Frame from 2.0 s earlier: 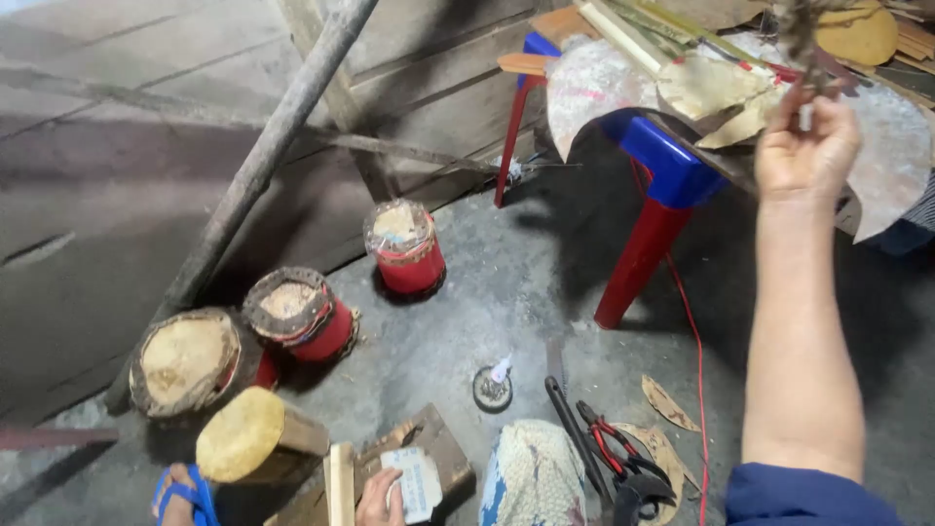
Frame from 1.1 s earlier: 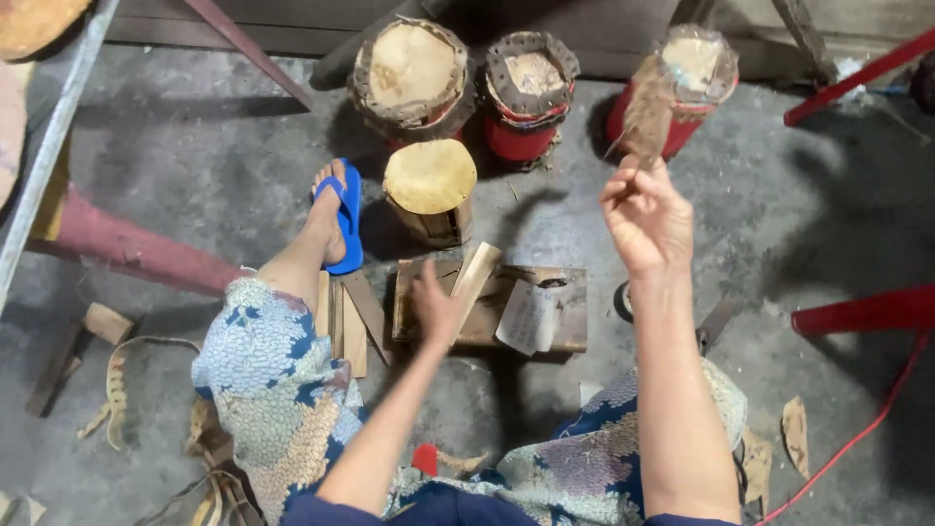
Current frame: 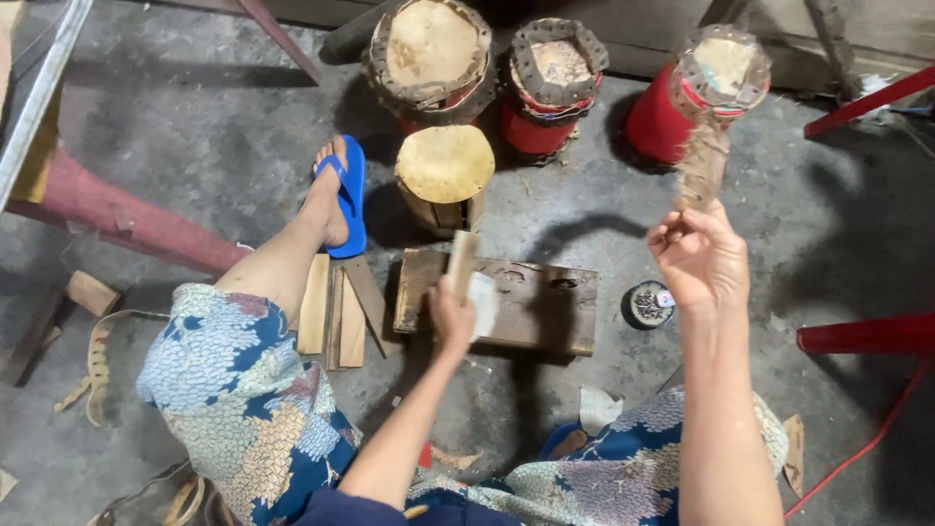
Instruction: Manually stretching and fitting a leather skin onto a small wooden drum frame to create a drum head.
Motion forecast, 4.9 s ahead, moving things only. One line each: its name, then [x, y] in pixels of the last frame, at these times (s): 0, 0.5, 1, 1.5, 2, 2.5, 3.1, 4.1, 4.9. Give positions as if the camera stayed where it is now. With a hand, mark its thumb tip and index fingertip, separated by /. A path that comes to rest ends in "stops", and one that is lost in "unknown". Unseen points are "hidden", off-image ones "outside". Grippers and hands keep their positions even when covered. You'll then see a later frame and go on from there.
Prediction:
brown perforated leather strip: [703, 164] [680, 171] [712, 180] [631, 125] [530, 86] [638, 92] [667, 206] [560, 211] [558, 206]
small wooden drum with pale yellow skin: [444, 174] [444, 174] [446, 176] [443, 184] [443, 170] [501, 197] [525, 277] stops
pale wooden stave: [459, 275] [364, 292] hidden hidden hidden [369, 303] stops
whitish piece of sandpaper: [481, 304] [385, 306] [385, 316] [385, 316] [385, 316] [385, 316] [385, 316] hidden hidden
left hand: [467, 303]/[450, 281] [378, 303]/[357, 300] [417, 168]/[395, 169] [409, 180]/[392, 177] [411, 168]/[398, 165] [460, 195]/[446, 176] [489, 278]/[465, 250] [461, 257]/[478, 219] [466, 256]/[466, 227]
right hand: [681, 215]/[701, 196] [667, 215]/[684, 202] [698, 227]/[715, 216] [565, 191]/[600, 176] [477, 154]/[496, 145] [545, 200]/[570, 186] [566, 295]/[597, 282] [810, 273]/[834, 221] [654, 252]/[640, 253]

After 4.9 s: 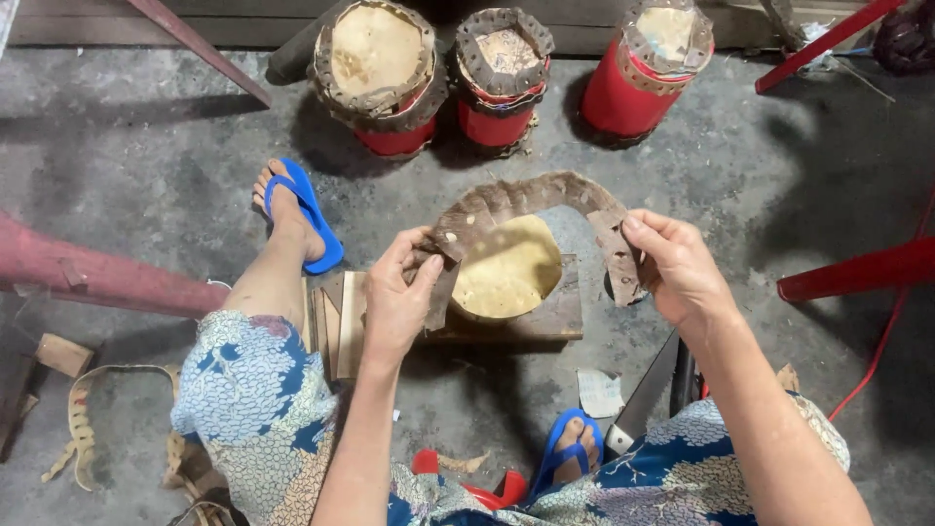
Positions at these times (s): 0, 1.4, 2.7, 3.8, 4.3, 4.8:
brown perforated leather strip: [526, 193] [514, 245] [510, 260] [497, 222] [494, 226] [500, 219]
left hand: [442, 257]/[438, 228] [466, 303]/[463, 277] [474, 279]/[471, 280] [457, 237]/[450, 227] [459, 242]/[453, 235] [473, 230]/[461, 215]
right hand: [626, 224]/[613, 227] [603, 246]/[592, 228] [583, 268]/[568, 271] [546, 213]/[541, 206] [540, 216]/[539, 204] [537, 216]/[536, 211]

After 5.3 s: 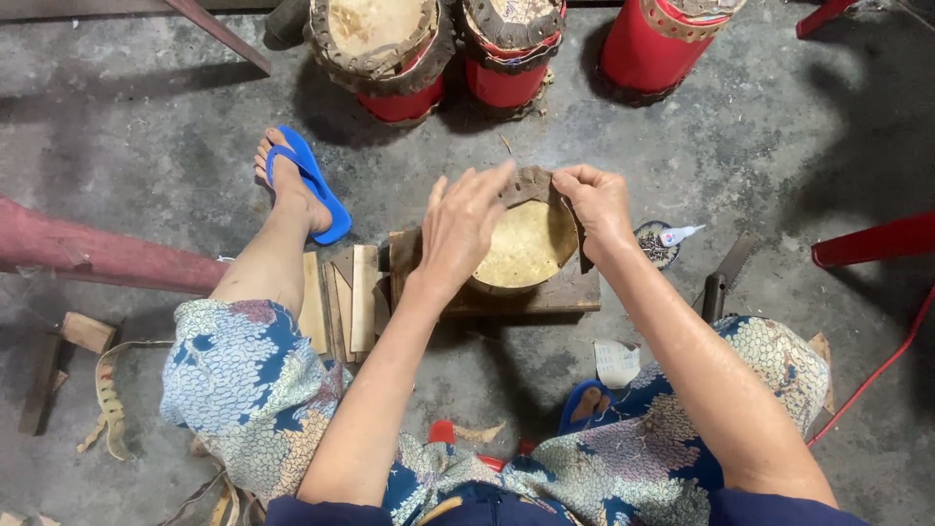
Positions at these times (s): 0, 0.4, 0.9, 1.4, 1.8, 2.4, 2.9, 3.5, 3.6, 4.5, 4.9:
brown perforated leather strip: [523, 184] [526, 185] [509, 186] [535, 189] [538, 186] [537, 189] [540, 190] [533, 189] [530, 189] [501, 193] [463, 204]
left hand: [504, 205]/[514, 167] [511, 206]/[511, 174] [522, 216]/[531, 175] [521, 215]/[532, 176] [533, 220]/[533, 177] [551, 245]/[528, 175] [550, 251]/[531, 177] [543, 255]/[533, 181] [540, 253]/[530, 181] [525, 257]/[527, 203] [442, 212]/[438, 175]
right hand: [555, 175]/[551, 176] [560, 174]/[553, 169] [554, 184]/[550, 179] [592, 214]/[588, 203] [577, 218]/[587, 198] [562, 226]/[568, 218] [564, 226]/[578, 221] [555, 231]/[557, 198] [552, 220]/[554, 199] [517, 219]/[523, 162] [500, 231]/[483, 193]

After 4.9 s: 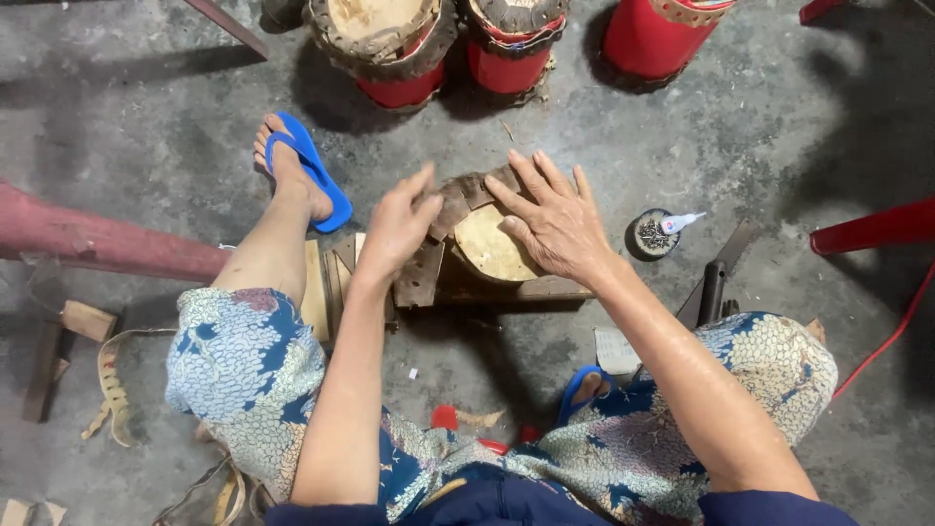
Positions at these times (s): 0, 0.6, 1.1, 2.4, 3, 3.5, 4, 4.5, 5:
brown perforated leather strip: [465, 193] [464, 196] [463, 201] [467, 201] [469, 207] [480, 201] [493, 194] [486, 196] [477, 200]
left hand: [443, 200]/[440, 163] [429, 223]/[430, 199] [446, 233]/[440, 207] [458, 239]/[448, 210] [478, 234]/[452, 206] [480, 229]/[478, 191] [481, 229]/[489, 196] [480, 232]/[476, 217] [471, 239]/[470, 206]
right hand: [502, 220]/[485, 182] [497, 222]/[481, 182] [496, 224]/[482, 186] [498, 229]/[482, 193] [500, 226]/[482, 194] [504, 222]/[486, 192] [529, 200]/[503, 173] [499, 244]/[479, 213] [498, 246]/[481, 222]

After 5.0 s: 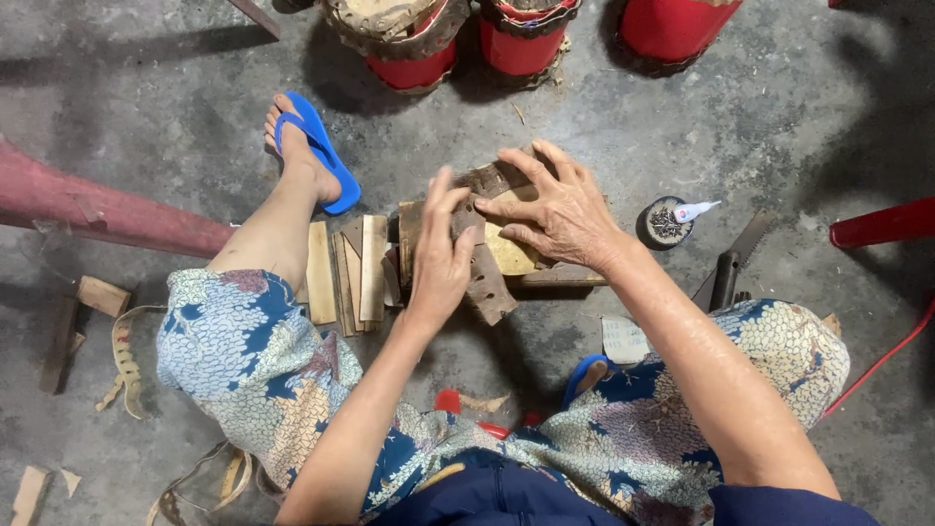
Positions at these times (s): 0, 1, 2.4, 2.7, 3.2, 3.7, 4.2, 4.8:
brown perforated leather strip: [478, 184] [471, 194] [477, 188] [478, 185] [483, 184] [481, 188] [468, 206] [470, 203]
left hand: [471, 224]/[470, 190] [468, 274]/[445, 259] [499, 297]/[513, 254] [518, 283]/[532, 237] [525, 279]/[532, 236] [507, 245]/[503, 236] [461, 268]/[458, 252] [479, 258]/[468, 255]
right hand: [499, 232]/[482, 206] [497, 225]/[481, 208] [505, 223]/[482, 203] [511, 218]/[489, 203] [522, 211]/[491, 202] [511, 216]/[493, 203] [506, 234]/[488, 207] [521, 212]/[484, 203]

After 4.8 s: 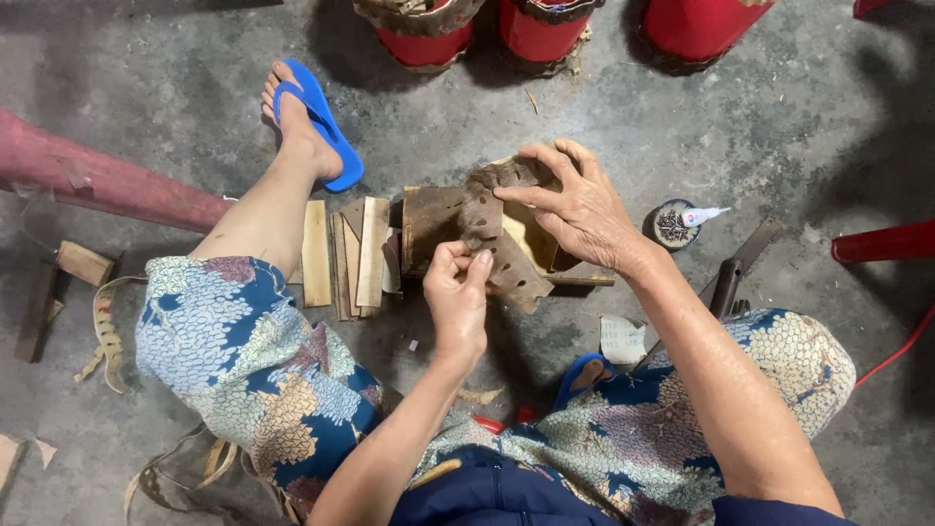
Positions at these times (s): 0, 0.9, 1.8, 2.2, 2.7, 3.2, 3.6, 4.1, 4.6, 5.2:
brown perforated leather strip: [482, 194] [486, 188] [502, 173] [499, 174] [519, 172] [522, 167] [522, 161] [526, 156] [519, 159] [515, 161]
left hand: [487, 252]/[476, 249] [488, 253]/[459, 238] [507, 293]/[538, 193] [502, 302]/[523, 197] [498, 299]/[523, 199] [496, 304]/[531, 216] [506, 292]/[531, 197] [509, 292]/[537, 207] [524, 288]/[506, 218] [531, 269]/[518, 201]
right hand: [537, 207]/[497, 195] [496, 236]/[501, 163] [505, 230]/[507, 162] [501, 239]/[505, 164] [568, 179]/[568, 121] [574, 174]/[574, 141] [577, 168]/[572, 137] stops

